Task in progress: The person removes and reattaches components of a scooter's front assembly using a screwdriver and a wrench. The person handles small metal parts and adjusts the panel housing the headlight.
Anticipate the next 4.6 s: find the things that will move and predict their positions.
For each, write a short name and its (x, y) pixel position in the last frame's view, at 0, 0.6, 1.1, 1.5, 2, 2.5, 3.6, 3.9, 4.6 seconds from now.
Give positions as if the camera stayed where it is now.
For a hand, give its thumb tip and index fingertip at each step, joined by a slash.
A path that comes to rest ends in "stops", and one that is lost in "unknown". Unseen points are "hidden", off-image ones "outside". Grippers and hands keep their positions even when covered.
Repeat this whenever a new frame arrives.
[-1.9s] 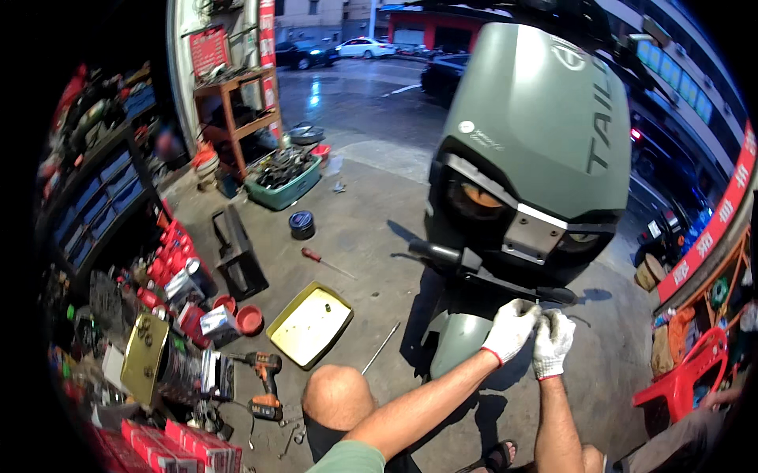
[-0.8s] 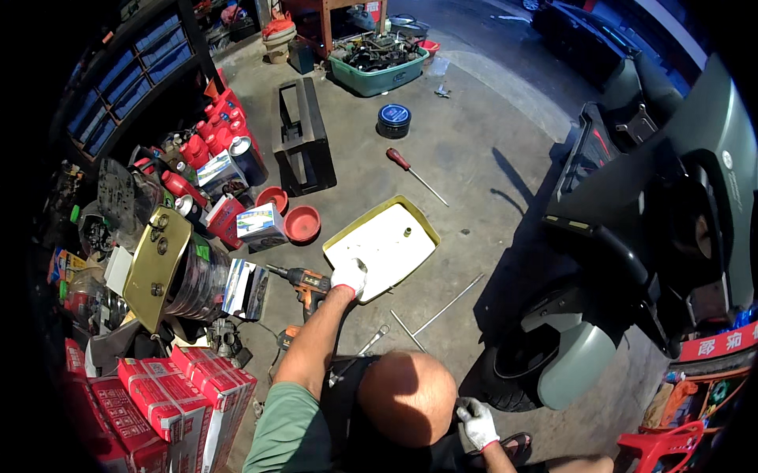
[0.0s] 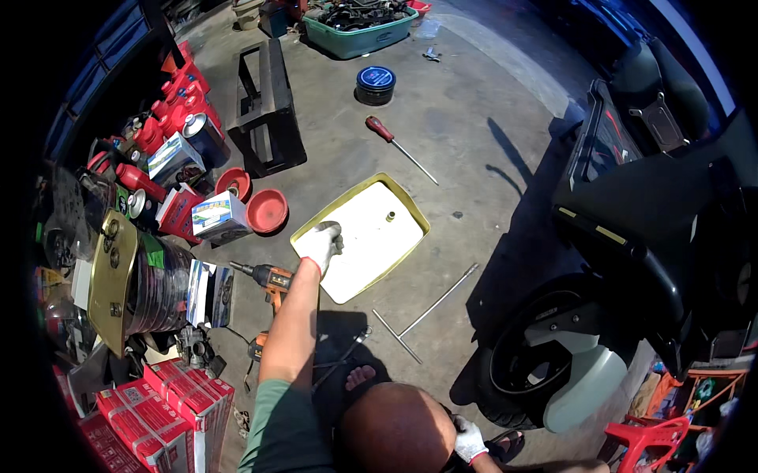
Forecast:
red-handled long screwdriver: (399, 147) (399, 147) (399, 147) (399, 147) (399, 147) (395, 154) (456, 382) (496, 403) outside
left hand: (338, 229)/(340, 226) (355, 234)/(348, 235) (380, 228)/(374, 226) (386, 234)/(379, 236) (391, 300)/(399, 303) (415, 316)/(423, 321) (311, 359)/(320, 352) (299, 328)/(310, 319) (671, 373)/(668, 363)
right hand: (446, 427)/(446, 421) (444, 426)/(446, 420) (451, 431)/(449, 420) (435, 405)/(439, 400) (450, 205)/(455, 203) (428, 194)/(437, 195) (466, 376)/(427, 365) (461, 451)/(476, 413) outside

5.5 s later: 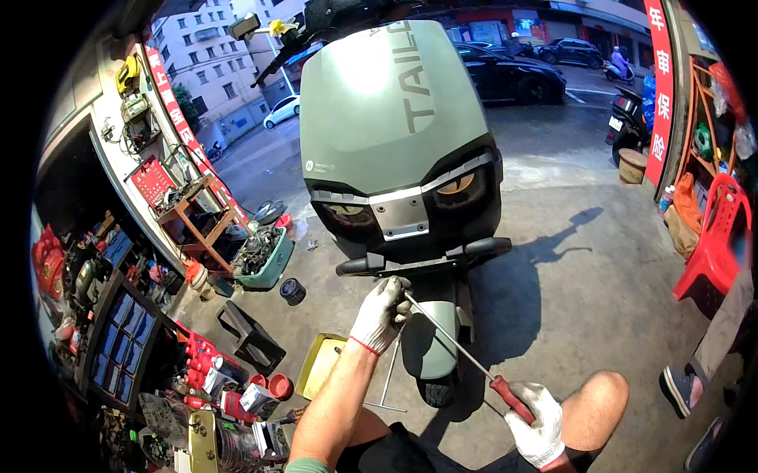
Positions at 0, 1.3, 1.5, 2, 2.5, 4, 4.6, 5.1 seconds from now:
red-handled long screwdriver: (481, 368) (480, 324) (473, 320) (411, 317) (311, 313) (310, 320) (305, 321) (339, 337)
small metal screw: (405, 293) (427, 207) (427, 204) (415, 202) (394, 208) (402, 206) stops
left hand: (395, 279)/(405, 284) (422, 218)/(427, 212) (419, 214)/(426, 210) (439, 255)/(465, 250) (449, 321)/(483, 321) (439, 319)/(479, 315) (464, 284)/(472, 271) (433, 276)/(445, 270)
right hand: (510, 417)/(516, 392) (497, 398)/(513, 365) (493, 397)/(507, 364) (460, 396)/(483, 358) (462, 411)/(494, 375) (451, 390)/(483, 350) (444, 382)/(481, 343) (459, 401)/(500, 359)

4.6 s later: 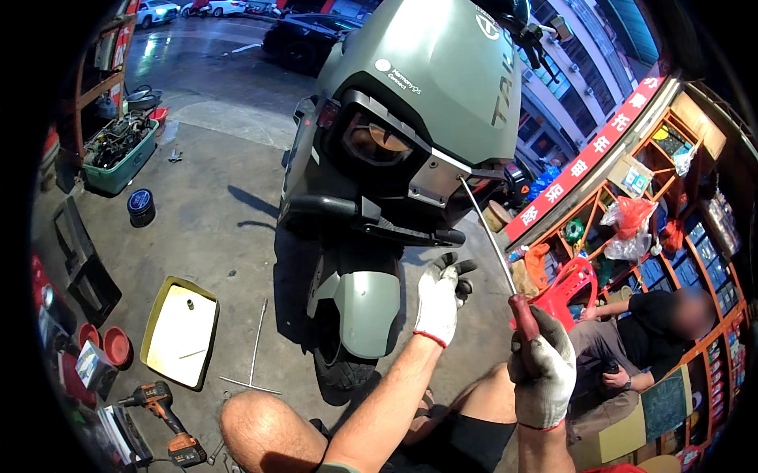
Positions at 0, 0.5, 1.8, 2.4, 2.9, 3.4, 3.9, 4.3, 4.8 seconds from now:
red-handled long screwdriver: (508, 279) (507, 299) (489, 347) (492, 351) (485, 322) (486, 292) (492, 278) stops
small metal screw: hidden hidden (391, 257) (389, 263) (400, 182) (411, 168) (430, 165) stops
left hand: (453, 266)/(461, 256) (428, 249)/(435, 247) (406, 246)/(412, 252) (411, 253)/(416, 260) (413, 186)/(429, 192) (421, 169)/(433, 172) (498, 289)/(509, 290) (516, 293)/(519, 288) (519, 288)/(522, 290)
right hand: (540, 341)/(533, 315) (529, 360)/(531, 329) (517, 397)/(522, 369) (534, 393)/(523, 371) (510, 405)/(506, 353) (501, 382)/(516, 331) (548, 367)/(523, 332) (532, 380)/(549, 334) (540, 365)/(545, 332)

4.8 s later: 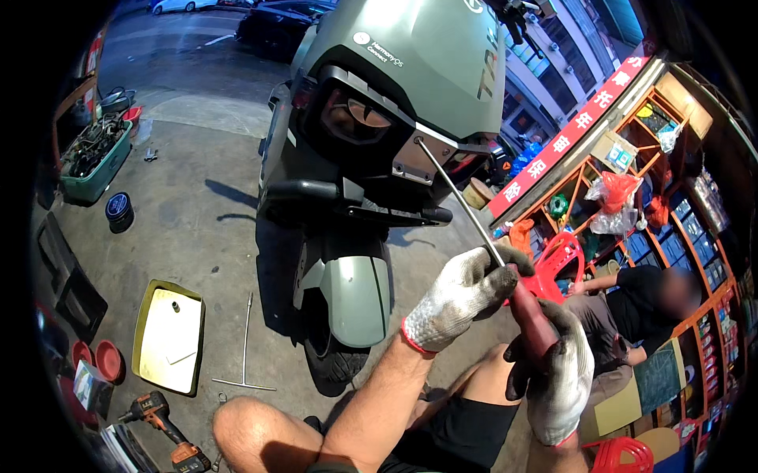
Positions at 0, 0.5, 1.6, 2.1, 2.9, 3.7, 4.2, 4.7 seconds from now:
red-handled long screwdriver: (495, 255) (497, 254) (486, 256) (493, 267) (488, 326) (520, 291) (547, 227) (545, 194)
small metal screw: hidden hidden hidden hidden (401, 246) (437, 213) (429, 181) (458, 176)
left hand: (521, 269)/(522, 270) (508, 261)/(519, 262) (434, 254)/(435, 237) (427, 242)/(439, 247) (385, 226)/(402, 235) (427, 205)/(442, 208) (434, 181)/(446, 178) (479, 181)/(490, 182)
right hand: (547, 349)/(548, 313) (535, 355)/(544, 313) (517, 333)/(538, 289) (520, 348)/(532, 308) (523, 373)/(529, 351) (560, 346)/(571, 324) (599, 280)/(611, 246) (610, 222)/(611, 195)

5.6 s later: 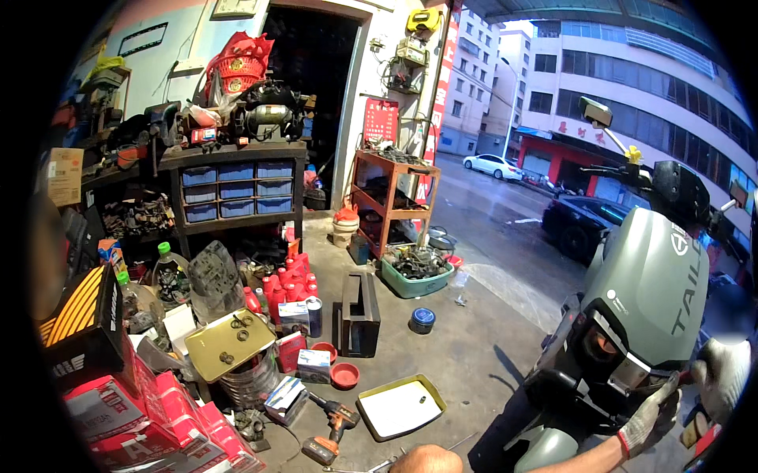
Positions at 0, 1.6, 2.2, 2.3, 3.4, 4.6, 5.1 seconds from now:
red-handled long screwdriver: (680, 377) (664, 378) (664, 384) (663, 385) (668, 390) (652, 448) (658, 439)
left hand: (671, 372)/(675, 388) (608, 464)/(613, 452) (614, 448)/(622, 443) (615, 443)/(624, 444) (612, 419)/(613, 418) (595, 406)/(601, 406) (603, 399)/(609, 400)
right hand: (702, 384)/(704, 366) (710, 383)/(694, 363) (694, 394)/(692, 374) (697, 392)/(689, 375) (702, 413)/(698, 385) unknown

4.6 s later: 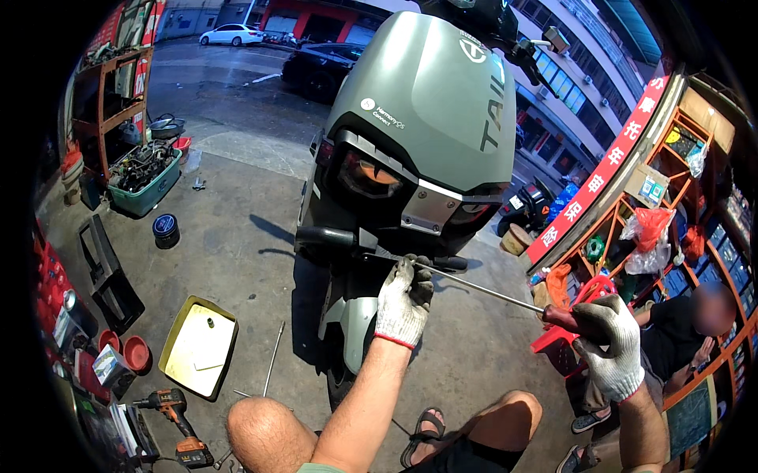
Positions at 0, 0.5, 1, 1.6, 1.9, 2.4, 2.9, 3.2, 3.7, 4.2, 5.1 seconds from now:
red-handled long screwdriver: (527, 305) (534, 295) (519, 254) (506, 217) (506, 215) (501, 215) (502, 209) (494, 205) (493, 210) (497, 206) (500, 206)
small metal screw: (413, 263) (421, 251) (412, 222) (400, 220) (395, 220) (395, 221) (388, 221) stops
left hand: (403, 259)/(412, 258) (410, 248)/(419, 247) (416, 232)/(424, 222) (519, 235)/(532, 211) (518, 212)/(544, 209) (515, 207)/(540, 214) (516, 202)/(532, 212) (509, 205)/(524, 220) (498, 210)/(517, 202) (507, 206)/(519, 215) (501, 215)/(514, 219)
right hand: (577, 348)/(584, 310) (597, 337)/(599, 303) (598, 297)/(592, 261) (594, 196)/(591, 200) (588, 230)/(574, 190) (588, 219)/(579, 194) (587, 213)/(570, 193) (583, 222)/(556, 183) (586, 238)/(552, 186) (576, 217)/(549, 173) (571, 221)/(548, 185)

